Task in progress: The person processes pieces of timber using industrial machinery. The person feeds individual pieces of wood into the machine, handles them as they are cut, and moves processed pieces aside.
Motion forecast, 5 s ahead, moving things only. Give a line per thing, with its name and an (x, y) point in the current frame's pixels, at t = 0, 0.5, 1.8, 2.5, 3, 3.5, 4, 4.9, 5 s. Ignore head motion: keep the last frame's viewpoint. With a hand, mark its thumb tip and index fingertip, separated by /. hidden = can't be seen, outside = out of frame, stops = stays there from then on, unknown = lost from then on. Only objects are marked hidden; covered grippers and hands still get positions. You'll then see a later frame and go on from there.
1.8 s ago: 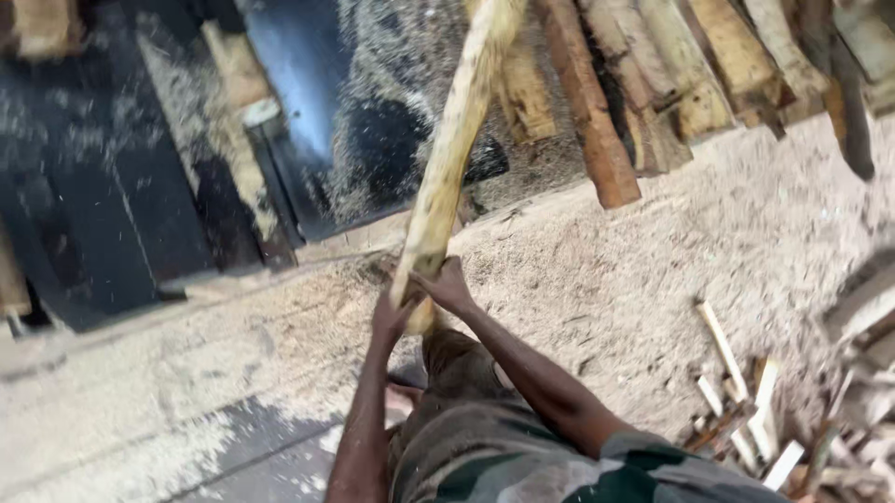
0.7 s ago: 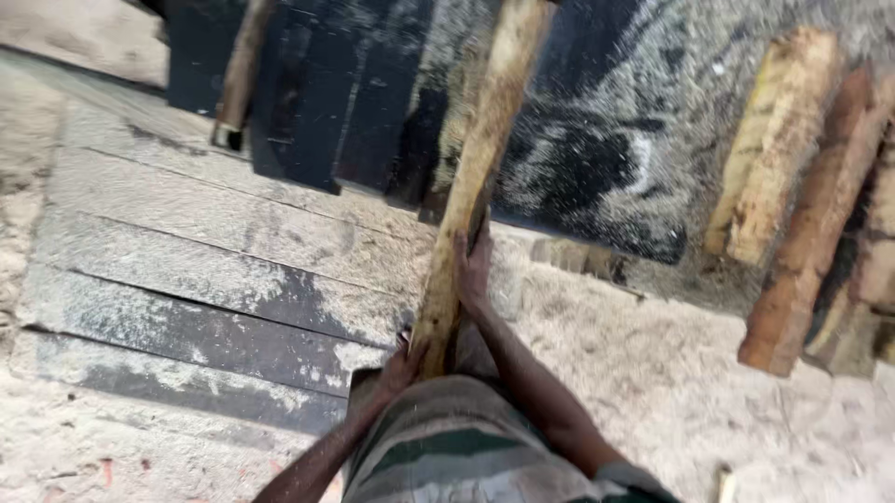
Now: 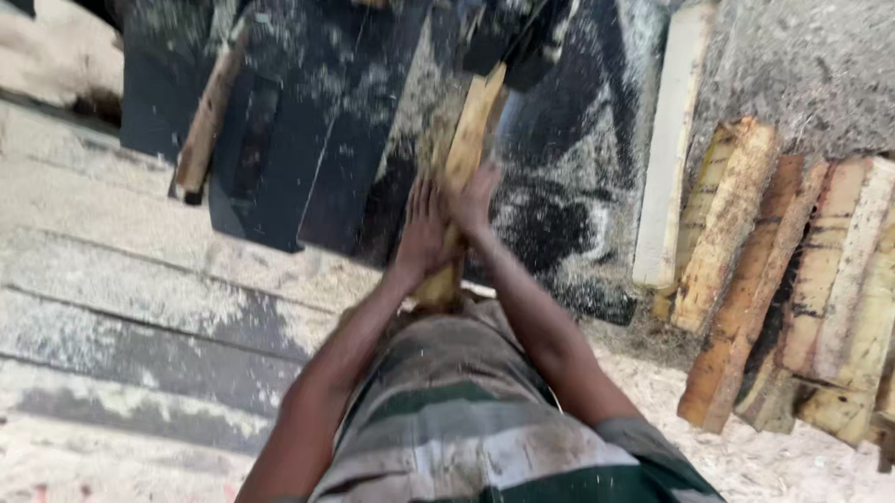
long pale timber slab: (464, 161) (467, 179) hidden (647, 211) (647, 211) (647, 211) (577, 224) (441, 229) (446, 219)
narrow pale wood plank: (674, 147) (674, 147) (470, 260) (452, 188) (458, 162) (471, 112) (479, 106) hidden hidden
left hand: (475, 236)/(439, 176) (436, 264)/(436, 228) (415, 354)/(418, 352) (421, 290)/(388, 278) (419, 282)/(420, 256) (468, 145)/(474, 115) (497, 321)/(473, 302) (399, 383)/(379, 368) (406, 368)/(373, 344)
right hand: (429, 158)/(489, 125) (466, 217)/(479, 191) (418, 300)/(470, 279) (425, 200)/(466, 177) (443, 238)/(451, 214) (525, 133)/(557, 113) (497, 277)/(551, 263) (392, 308)/(430, 277) (392, 306)/(430, 272)

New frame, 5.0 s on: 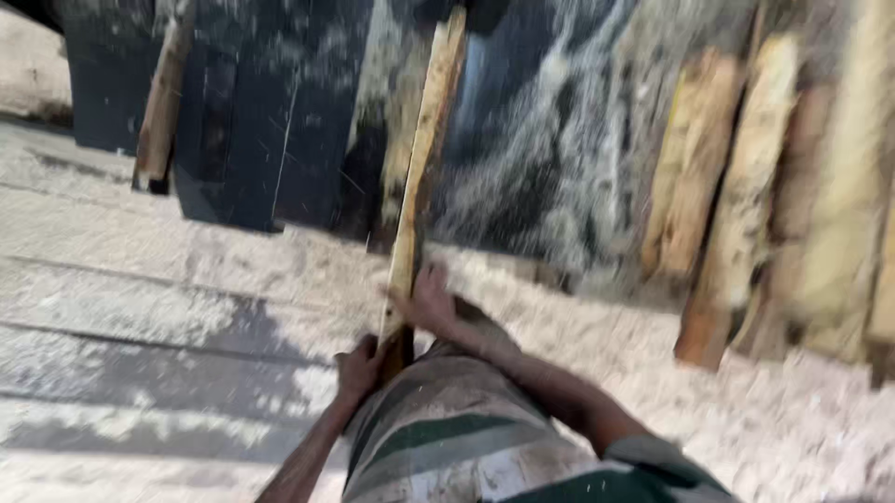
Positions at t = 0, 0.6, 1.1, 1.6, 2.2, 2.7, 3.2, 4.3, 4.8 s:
long pale timber slab: (422, 182) (435, 97) (438, 106) (449, 87) (445, 80) (445, 80) hidden hidden hidden
pale split log with dark marks: (751, 175) (751, 175) (751, 175) (751, 175) (747, 158) (597, 232) (454, 295) (435, 136) (444, 114)
left hand: (400, 344)/(365, 325) (453, 158)/(413, 100) (420, 196)/(425, 168) (427, 140)/(428, 102) (451, 319)/(448, 303) (506, 351)/(488, 321) (398, 430)/(394, 417) (441, 241)/(395, 189) (463, 176)/(415, 105)
right hand: (378, 280)/(413, 242) (394, 89)/(449, 66) (431, 141)/(455, 111) (643, 187)/(703, 175) (713, 251)/(750, 247) (483, 349)/(499, 331) (405, 369)/(445, 331) (382, 187)/(448, 144) (420, 109)/(451, 75)

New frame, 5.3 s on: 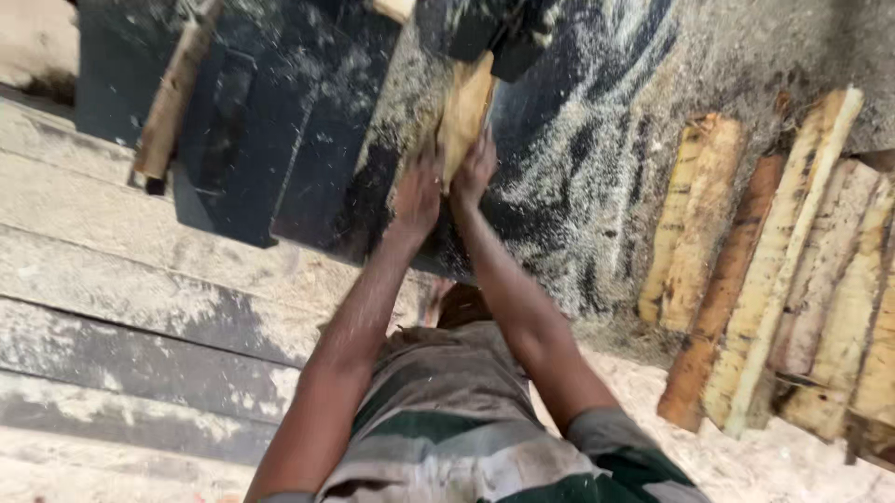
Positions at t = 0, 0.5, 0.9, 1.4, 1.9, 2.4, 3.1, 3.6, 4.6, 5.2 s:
pale split log with dark marks: (464, 119) (632, 153) (632, 153) (632, 153) (632, 153) (632, 153) (632, 153) (535, 194) (435, 189) (444, 161)
short wide yellow-orange log: (692, 221) (692, 221) (703, 230) (466, 297) (460, 186) (464, 158) (480, 101) (528, 116) (643, 150) (643, 150)
left hand: (435, 170)/(441, 132) (428, 201)/(417, 177) (427, 354)/(431, 336) (425, 372)/(409, 353) (423, 270)/(413, 277) (421, 254)/(421, 267) (474, 115)/(454, 103) (458, 335)/(439, 314) (404, 280)/(395, 302) (392, 296)/(403, 269)
right hand: (484, 111)/(492, 85) (637, 233)/(723, 226) (685, 269)/(707, 263) (405, 334)/(485, 327) (397, 222)/(491, 206) (431, 174)/(501, 158) (555, 90)/(551, 90) (472, 289)/(510, 262) (417, 138)/(476, 121) (399, 220)/(458, 193)

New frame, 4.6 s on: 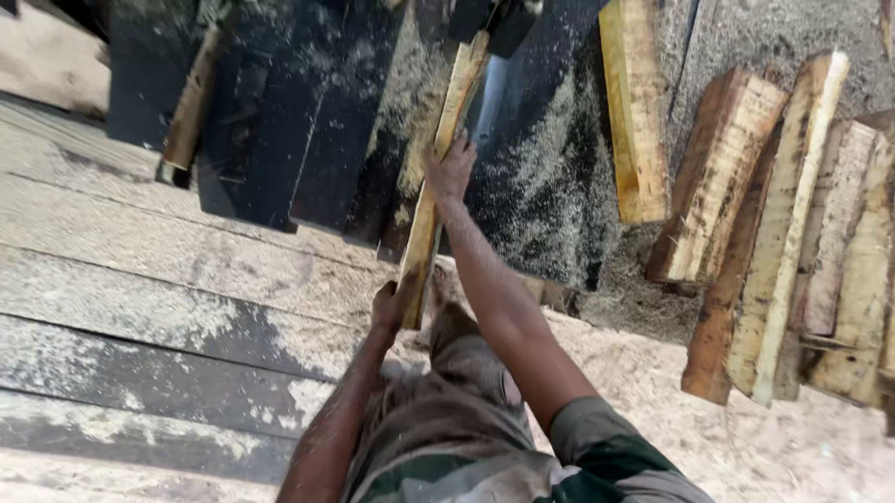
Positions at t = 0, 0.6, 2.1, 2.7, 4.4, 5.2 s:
pale split log with dark marks: (439, 182) (446, 150) (462, 93) (462, 93) hidden hidden
short wide yellow-orange log: (633, 109) (633, 109) (432, 252) (435, 233) (457, 85) (460, 89)
wide brown bark slab: hidden hidden hidden (747, 184) (747, 184) (721, 209)
left hand: (415, 267)/(407, 292) (404, 283)/(414, 255) (398, 340)/(387, 323) (397, 332)/(390, 326) (462, 119)/(458, 125) (413, 326)/(403, 313)
right hand: (419, 122)/(474, 104) (407, 201)/(462, 174) (384, 287)/(455, 261) (385, 267)/(466, 242) (501, 99)/(530, 67) (659, 228)/(754, 246)

